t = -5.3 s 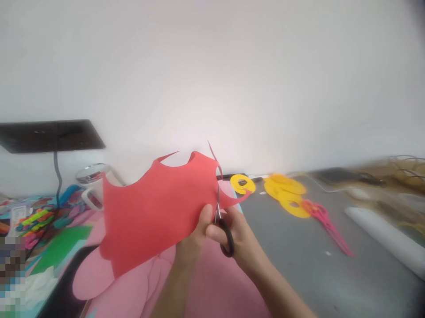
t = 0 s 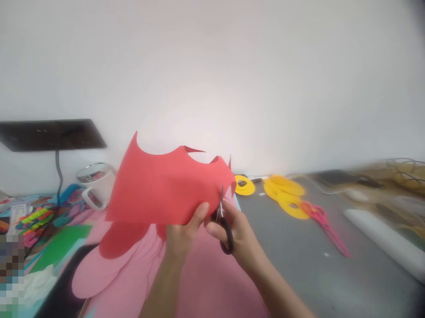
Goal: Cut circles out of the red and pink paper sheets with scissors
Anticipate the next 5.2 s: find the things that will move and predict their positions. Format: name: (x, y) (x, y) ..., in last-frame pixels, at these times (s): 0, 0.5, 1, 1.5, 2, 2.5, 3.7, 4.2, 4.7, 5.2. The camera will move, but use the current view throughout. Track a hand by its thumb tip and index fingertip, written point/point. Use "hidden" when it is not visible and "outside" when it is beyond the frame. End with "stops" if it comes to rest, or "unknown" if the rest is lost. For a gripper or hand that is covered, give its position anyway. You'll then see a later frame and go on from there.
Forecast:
red paper sheet: (169, 186) (169, 186) (168, 186) (170, 184) (181, 183) (174, 180) (186, 178) (179, 181) (174, 179) (172, 179)
left hand: (205, 200)/(193, 187) (204, 201)/(191, 187) (203, 200)/(195, 188) (201, 200)/(198, 196) (206, 199)/(199, 190) (204, 202)/(198, 190) (196, 197)/(195, 202) (203, 203)/(196, 194) (202, 205)/(194, 194) (200, 205)/(189, 185)
right hand: (199, 227)/(211, 219) (200, 224)/(208, 214) (198, 227)/(210, 217) (199, 227)/(210, 220) (199, 224)/(214, 220) (201, 224)/(213, 220) (200, 226)/(208, 222) (197, 233)/(217, 226) (197, 235)/(218, 228) (195, 235)/(214, 229)

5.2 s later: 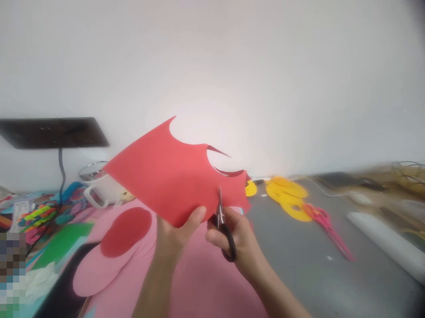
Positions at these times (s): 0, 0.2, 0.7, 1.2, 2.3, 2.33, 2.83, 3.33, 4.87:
red paper sheet: (175, 178) (174, 179) (190, 182) (176, 175) (181, 174) stops
left hand: (203, 205)/(191, 185) (201, 205)/(193, 192) (206, 202)/(204, 207) (205, 203)/(200, 218) (206, 204)/(205, 214) (206, 204)/(206, 218) (206, 203)/(203, 205) (206, 204)/(203, 211) (203, 204)/(199, 212)
right hand: (197, 235)/(216, 230) (198, 235)/(213, 229) (201, 228)/(214, 226) (199, 230)/(213, 232) (203, 235)/(215, 230) (202, 237)/(214, 231) (203, 231)/(220, 230) (204, 229)/(214, 231) (199, 236)/(208, 233)

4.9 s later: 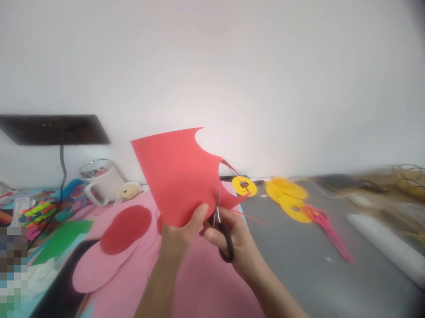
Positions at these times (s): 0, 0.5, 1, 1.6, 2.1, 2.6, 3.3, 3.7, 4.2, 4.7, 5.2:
red paper sheet: (181, 175) (181, 176) (183, 175) (187, 175) (187, 176) (188, 177) (189, 178) (190, 177) stops
right hand: (200, 234)/(209, 231) (200, 233)/(210, 231) (199, 235)/(206, 233) (194, 239)/(206, 232) (196, 240)/(210, 232) (196, 238)/(209, 234) (193, 238)/(207, 235) (195, 244)/(210, 232) stops

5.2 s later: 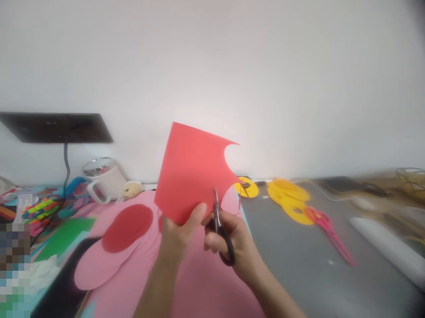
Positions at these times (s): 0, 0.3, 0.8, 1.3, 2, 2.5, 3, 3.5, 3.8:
red paper sheet: (194, 173) (194, 176) (199, 175) (198, 175) (204, 176) (211, 175) stops
left hand: (203, 203)/(199, 215) (203, 201)/(199, 205) (205, 205)/(202, 214) (203, 204)/(199, 203) (200, 195)/(202, 204) (212, 202)/(208, 206) (213, 204)/(205, 214) (210, 203)/(205, 210) (209, 203)/(204, 212)
right hand: (197, 240)/(205, 232) (195, 239)/(207, 232) (197, 241)/(211, 231) (197, 240)/(213, 234) (197, 236)/(204, 231) (196, 237)/(217, 236) (197, 237)/(217, 236) (198, 237)/(214, 235) (200, 237)/(214, 238)

